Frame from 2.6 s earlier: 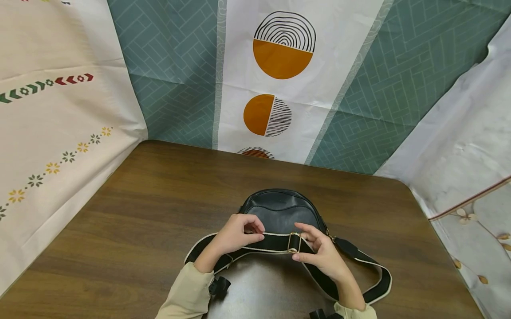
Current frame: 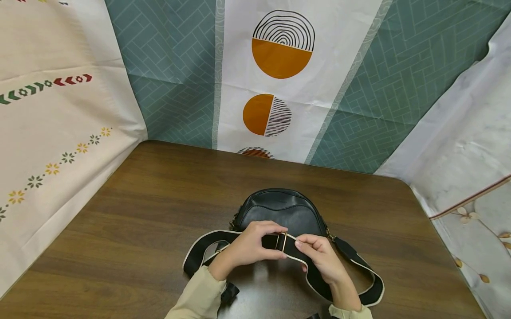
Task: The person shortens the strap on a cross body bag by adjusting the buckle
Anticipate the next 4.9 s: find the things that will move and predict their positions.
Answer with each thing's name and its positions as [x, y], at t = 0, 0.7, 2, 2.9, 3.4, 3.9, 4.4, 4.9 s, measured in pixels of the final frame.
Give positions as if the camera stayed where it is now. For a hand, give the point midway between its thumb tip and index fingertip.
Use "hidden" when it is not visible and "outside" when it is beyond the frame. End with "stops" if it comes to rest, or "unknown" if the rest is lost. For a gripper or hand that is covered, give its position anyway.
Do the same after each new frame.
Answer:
left hand: [286, 244] [290, 251] [291, 253] [286, 250] [288, 254] [290, 256] [287, 253] [286, 253]

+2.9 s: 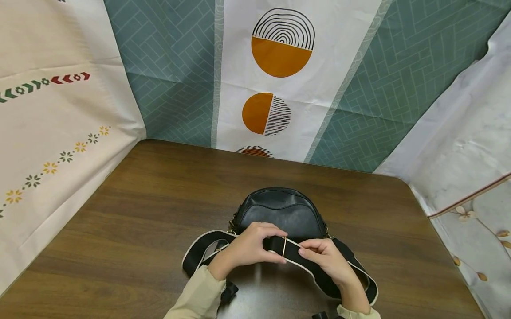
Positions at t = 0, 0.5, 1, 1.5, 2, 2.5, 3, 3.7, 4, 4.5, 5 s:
right hand: [295, 252] [295, 253] [288, 250] [295, 254] [293, 253] [287, 251] [297, 258] [293, 254] [287, 252] [282, 250] [293, 254]

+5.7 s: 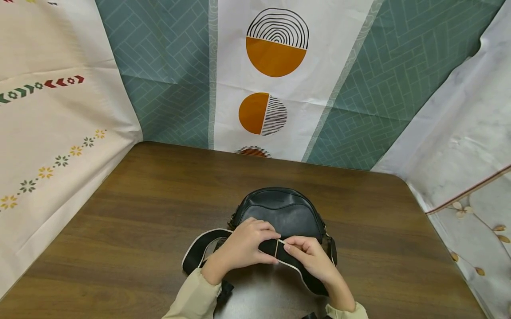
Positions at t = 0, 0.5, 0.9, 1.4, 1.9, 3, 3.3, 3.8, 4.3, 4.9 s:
left hand: [278, 251] [275, 249] [272, 246] [281, 253] [281, 253] [281, 254] [284, 257] [283, 249] [281, 246] [264, 239]
right hand: [280, 250] [284, 250] [294, 256] [288, 253] [287, 252] [289, 253] [285, 252] [280, 251] [274, 248] [274, 248]

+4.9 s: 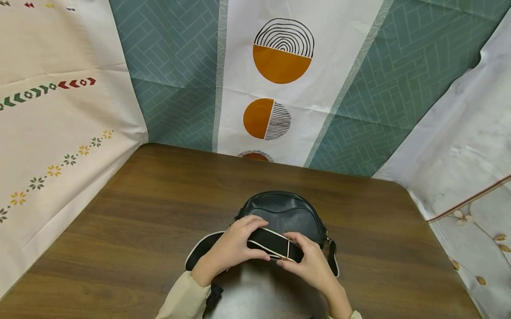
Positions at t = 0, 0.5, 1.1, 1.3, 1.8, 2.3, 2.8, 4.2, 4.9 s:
black crossbody bag with white-edged strap: [275, 242] [273, 240] [273, 239] [274, 240] [275, 239] [275, 241] [278, 241] [273, 254] [273, 254]
left hand: [268, 241] [250, 240] [238, 241] [236, 247] [236, 248] [231, 253] [216, 255] [214, 246] [256, 253]
right hand: [277, 250] [278, 252] [281, 252] [282, 251] [285, 251] [288, 257] stops

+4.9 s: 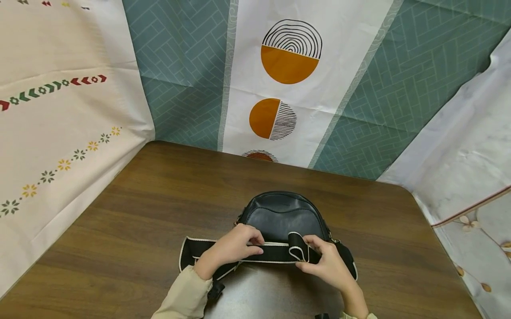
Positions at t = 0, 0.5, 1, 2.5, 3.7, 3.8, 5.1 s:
left hand: [261, 251] [272, 252] [272, 254] [271, 258] [253, 246] [248, 243] [235, 233]
right hand: [296, 255] [297, 254] [297, 254] [297, 253] [302, 254] [307, 253] [306, 259]

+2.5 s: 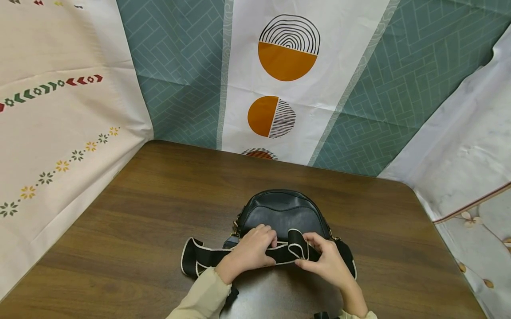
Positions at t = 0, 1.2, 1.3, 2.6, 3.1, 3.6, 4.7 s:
black crossbody bag with white-edged strap: [281, 253] [278, 249] [278, 248] [278, 245] [278, 242] [280, 245] [280, 251]
left hand: [270, 257] [252, 245] [247, 243] [234, 232] [244, 232] [281, 251] [292, 259]
right hand: [296, 252] [302, 253] [307, 252] [306, 258] [300, 253] [299, 253] [303, 258]

